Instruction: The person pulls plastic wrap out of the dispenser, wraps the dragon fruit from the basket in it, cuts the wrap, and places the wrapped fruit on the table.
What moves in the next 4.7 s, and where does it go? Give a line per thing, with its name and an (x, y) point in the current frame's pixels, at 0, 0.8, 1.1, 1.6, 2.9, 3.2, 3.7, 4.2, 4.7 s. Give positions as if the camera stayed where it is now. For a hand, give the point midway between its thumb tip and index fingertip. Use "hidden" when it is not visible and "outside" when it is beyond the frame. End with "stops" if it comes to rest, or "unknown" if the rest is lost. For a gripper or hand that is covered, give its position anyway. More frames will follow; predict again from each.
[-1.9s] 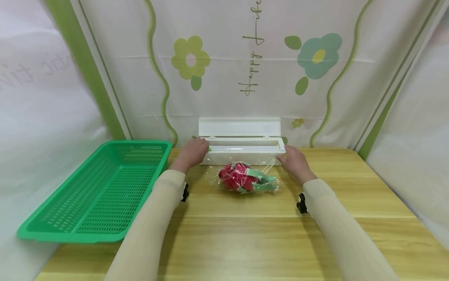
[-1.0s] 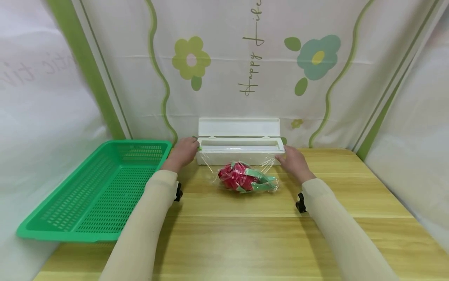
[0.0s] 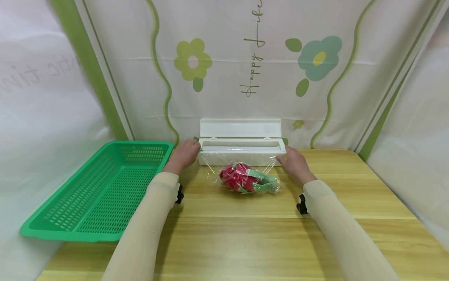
left hand: (197, 150) (198, 148) (198, 147) (204, 149) (207, 153) (206, 152) (205, 151) (206, 153) (206, 155)

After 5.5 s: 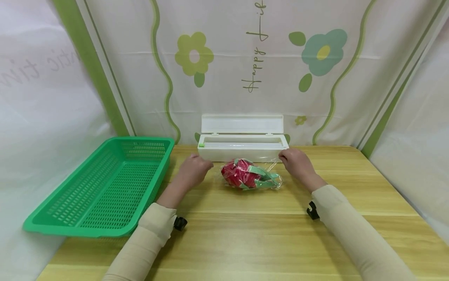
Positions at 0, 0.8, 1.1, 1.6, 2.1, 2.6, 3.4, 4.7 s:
left hand: (210, 168) (214, 176) (214, 176) (212, 176) (213, 176) (227, 167) (230, 169) (225, 169)
right hand: (281, 157) (283, 164) (282, 168) (281, 178) (282, 179) (273, 173) (261, 179) (263, 185)

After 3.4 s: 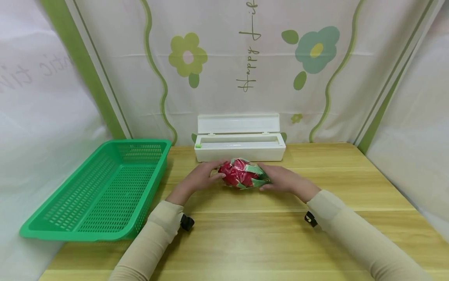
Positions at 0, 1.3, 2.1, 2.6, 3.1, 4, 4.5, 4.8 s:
red and green dragon fruit: (243, 174) (242, 177) (242, 179) stops
left hand: (226, 169) (221, 169) (212, 169) (214, 172) (223, 173) (227, 173) (223, 172) (222, 172)
right hand: (258, 178) (260, 184) (262, 184) (268, 186) (265, 183) (266, 184) (267, 188) (267, 184)

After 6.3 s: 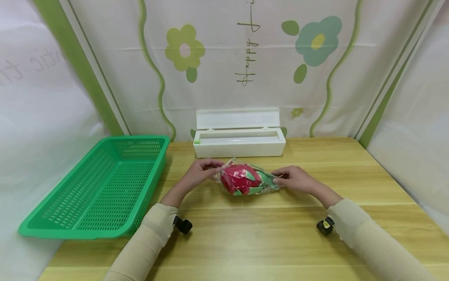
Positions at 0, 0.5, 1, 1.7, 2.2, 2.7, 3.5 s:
right hand: (274, 179) (277, 182) (279, 184) stops

